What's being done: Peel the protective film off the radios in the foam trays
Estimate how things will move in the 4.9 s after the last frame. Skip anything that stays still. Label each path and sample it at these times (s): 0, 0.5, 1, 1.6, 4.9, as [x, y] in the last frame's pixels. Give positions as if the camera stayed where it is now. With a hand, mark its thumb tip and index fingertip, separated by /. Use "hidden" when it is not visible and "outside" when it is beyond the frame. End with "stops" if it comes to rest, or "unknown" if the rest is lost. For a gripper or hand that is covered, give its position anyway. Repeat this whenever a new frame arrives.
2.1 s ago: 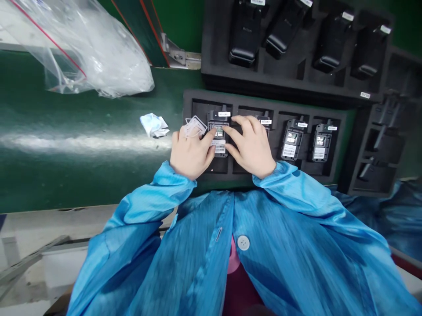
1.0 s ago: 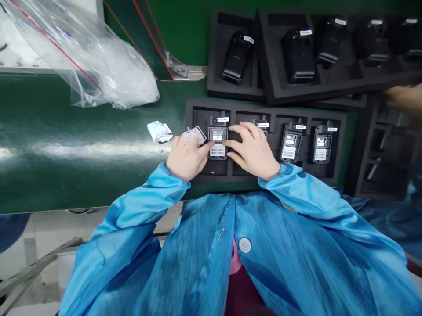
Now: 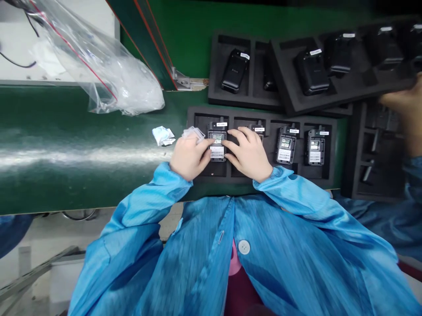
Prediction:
black foam tray of closed black radios: [274, 77] [289, 77] [288, 79] [313, 93] [340, 51]
black foam radio tray with white stickers: hidden hidden [5, 170] [5, 170] outside
bunch of thin white frames: [193, 134] [179, 55] hidden hidden hidden
black radio with barcode label: hidden hidden [26, 153] [26, 153] [76, 138]
left hand: [209, 149]/[212, 139] [209, 73]/[197, 69] [217, 75]/[209, 70] [193, 77]/[177, 72] [126, 161]/[112, 161]
right hand: [228, 154]/[223, 142] [296, 122]/[306, 105] [347, 108]/[348, 109] [380, 127]/[379, 126] unknown

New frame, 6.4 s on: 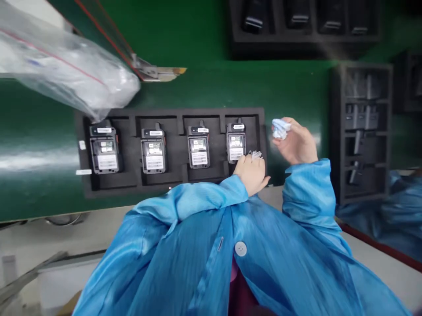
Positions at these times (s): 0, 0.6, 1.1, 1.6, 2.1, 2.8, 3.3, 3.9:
black foam radio tray with white stickers: [175, 151] [189, 152] [190, 144] stops
crumpled blue-white wad: [280, 129] [277, 136] [257, 141] [259, 142] [258, 142] [285, 134] [223, 145] [221, 146]
bunch of thin white frames: [255, 155] [247, 148] [250, 151] [252, 152] [251, 152] [225, 158] [216, 155] [216, 155]
black radio with barcode label: [236, 143] [252, 138] stops
black radio with barcode label: [198, 147] [216, 144] [215, 144] [215, 144] [215, 144] [215, 144] [213, 142] [211, 139]
black radio with barcode label: [154, 151] [173, 150] stops
black radio with barcode label: [105, 150] [126, 151] stops
left hand: [269, 176]/[259, 166] [251, 162]/[254, 152] [252, 159]/[254, 153] [250, 159]/[251, 161] [250, 159]/[252, 161] [229, 167]/[242, 159] [220, 165]/[224, 154] [217, 161]/[219, 163]
right hand: [288, 126]/[282, 123] [274, 136]/[274, 134] [257, 137]/[254, 138] [259, 138]/[254, 140] [260, 139]/[256, 140] [279, 133]/[281, 131] [220, 143]/[218, 144] [221, 143]/[220, 145]

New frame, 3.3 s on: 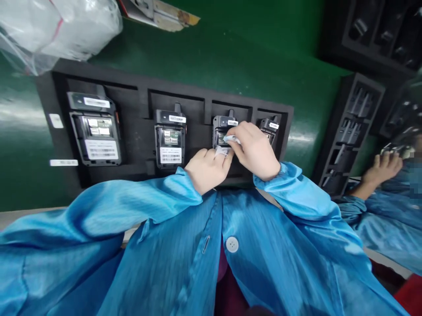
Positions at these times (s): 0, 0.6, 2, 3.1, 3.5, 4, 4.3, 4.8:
black foam radio tray with white stickers: [193, 140] [193, 140] [193, 140] [193, 140] [193, 140] [193, 140] [189, 139] [231, 141]
crumpled blue-white wad: [231, 140] [229, 140] [251, 132] [188, 138] [198, 138] [190, 136] [270, 120] [295, 134]
bunch of thin white frames: [222, 151] [223, 152] [190, 160] [168, 154] [170, 152] [171, 150] outside [92, 155]
black radio with barcode label: [268, 132] [268, 132] [268, 132] [268, 132] [268, 132] [268, 132] [253, 148] [283, 148]
black radio with barcode label: [224, 136] [222, 132] [211, 131] [211, 131] [211, 131] [211, 131] [203, 149] [250, 146]
black radio with barcode label: [170, 140] [170, 140] [170, 140] [165, 134] [170, 135] [168, 135] [153, 146] [206, 146]
black radio with barcode label: [96, 130] [96, 130] [96, 130] [96, 130] [96, 130] [96, 130] [96, 130] [155, 131]
left hand: [226, 164]/[231, 151] [224, 159]/[224, 160] [205, 176]/[212, 160] [169, 161]/[177, 156] [170, 161]/[179, 154] [177, 162]/[183, 150] [101, 165]/[69, 139] [136, 158]/[119, 140]
right hand: [233, 140]/[228, 139] [233, 139]/[228, 141] [242, 135]/[242, 132] [179, 137]/[179, 141] [183, 137]/[182, 141] [186, 137]/[184, 139] [256, 123]/[260, 119] [285, 137]/[291, 130]

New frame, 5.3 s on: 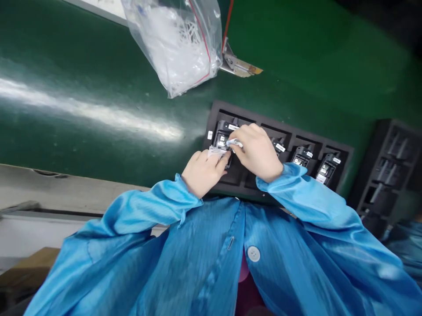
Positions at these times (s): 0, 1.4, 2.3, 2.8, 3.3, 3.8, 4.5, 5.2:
black foam radio tray with white stickers: [282, 156] [282, 156] [282, 156] [274, 172] [274, 158] stops
crumpled blue-white wad: [234, 143] [239, 144] [235, 91] stops
bunch of thin white frames: [216, 154] [223, 152] [216, 153] [210, 150] [313, 167] [328, 185] [323, 182] [317, 179]
black radio with barcode label: [328, 169] [328, 169] [328, 169] [331, 178] [317, 168] stops
black radio with barcode label: [301, 159] [301, 159] [301, 159] [294, 169] [292, 156] stops
black radio with barcode label: [277, 147] [277, 147] [277, 147] [267, 163] [258, 146] stops
black radio with barcode label: [223, 140] [229, 140] [232, 145] [220, 143] [209, 131] stops
left hand: [224, 170]/[229, 153] [224, 162]/[230, 156] [222, 168]/[220, 164] [222, 167]/[220, 165] [316, 162]/[287, 176] [328, 165]/[310, 185] [328, 184]/[330, 170] [324, 185]/[327, 169]
right hand: [234, 144]/[232, 143] [238, 142]/[235, 145] [345, 138]/[360, 121] [338, 187]/[333, 184] [346, 190]/[363, 184] [335, 199]/[342, 192] [324, 189]/[329, 183] [336, 186]/[333, 187]

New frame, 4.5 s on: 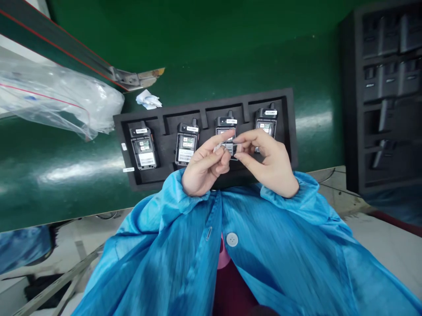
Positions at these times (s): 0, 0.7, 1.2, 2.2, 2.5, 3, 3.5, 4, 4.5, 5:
bunch of thin white frames: [224, 149] [225, 148] [228, 107] [241, 125] [243, 127] [242, 127] [244, 121] [247, 115] [215, 115] [214, 146]
single thin white frame: hidden [243, 151] [265, 134] [263, 128] stops
left hand: [226, 150]/[233, 132] [233, 151]/[238, 131] [247, 129]/[253, 131] [253, 148]/[261, 132] [254, 149]/[264, 132] [252, 148]/[260, 133] [255, 145]/[260, 126] [258, 139]/[260, 123] [239, 139]/[244, 122] [216, 157]/[226, 136]
right hand: [239, 155]/[236, 147] [253, 145]/[252, 146] [273, 129]/[275, 129] [272, 121]/[274, 123] [281, 124]/[280, 120] [278, 142]/[271, 135] [279, 141]/[273, 129] [270, 139]/[273, 125] [271, 143]/[272, 129] [259, 144]/[257, 136]

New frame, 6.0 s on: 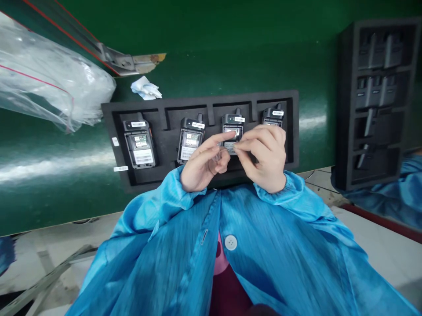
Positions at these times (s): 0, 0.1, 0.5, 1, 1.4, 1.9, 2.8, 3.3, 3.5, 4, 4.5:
bunch of thin white frames: [221, 153] [218, 156] [212, 146] [207, 137] [206, 136] [207, 136] [210, 128] [160, 129] [138, 140] [146, 144] [170, 160]
single thin white frame: [231, 149] [228, 154] [228, 142] [232, 134] stops
left hand: [221, 147]/[234, 135] [221, 145]/[234, 137] [201, 129]/[211, 130] [224, 155]/[228, 143] [224, 155]/[227, 139] [225, 155]/[227, 139] [228, 147]/[227, 130] [195, 145]/[196, 132] [175, 149]/[176, 140] [175, 154]/[180, 150] [153, 160]/[164, 173]
right hand: [239, 148]/[235, 150] [241, 152]/[238, 153] [241, 137]/[241, 140] [243, 128]/[243, 130] [241, 128]/[240, 130] [245, 144]/[240, 139] [240, 149]/[239, 132] [238, 147]/[237, 131] [235, 146]/[236, 132] [231, 148]/[231, 132] [222, 149]/[222, 138]

